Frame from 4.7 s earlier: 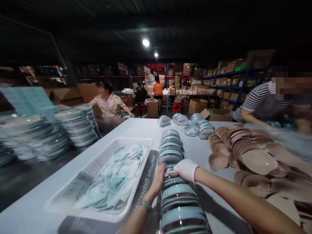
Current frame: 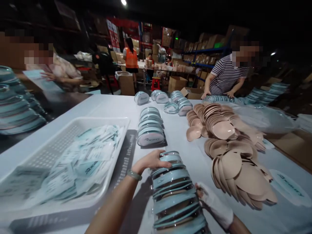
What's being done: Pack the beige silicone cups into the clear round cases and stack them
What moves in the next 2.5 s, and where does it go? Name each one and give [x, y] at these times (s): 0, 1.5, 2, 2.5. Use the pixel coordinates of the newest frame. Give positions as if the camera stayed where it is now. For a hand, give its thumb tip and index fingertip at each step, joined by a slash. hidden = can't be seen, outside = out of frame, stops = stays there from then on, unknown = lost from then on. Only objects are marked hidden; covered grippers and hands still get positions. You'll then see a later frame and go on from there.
row of clear round cases with teal rims: [175, 195] [178, 220] [173, 200] [178, 216]
left hand: [171, 167]/[168, 159] [172, 169]/[169, 164] [172, 169]/[169, 163] outside
right hand: [193, 188]/[192, 191] [205, 222]/[203, 224] unknown

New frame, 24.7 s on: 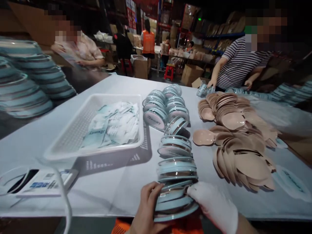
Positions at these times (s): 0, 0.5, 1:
row of clear round cases with teal rims: [175, 189] [179, 176] [175, 155]
clear round case with teal rim: [175, 147] [174, 147] [180, 130]
left hand: [167, 219]/[161, 186] [171, 197]/[176, 177] [170, 139]/[169, 136]
right hand: [193, 196]/[190, 202] [177, 142]/[175, 138] [181, 120]/[178, 116]

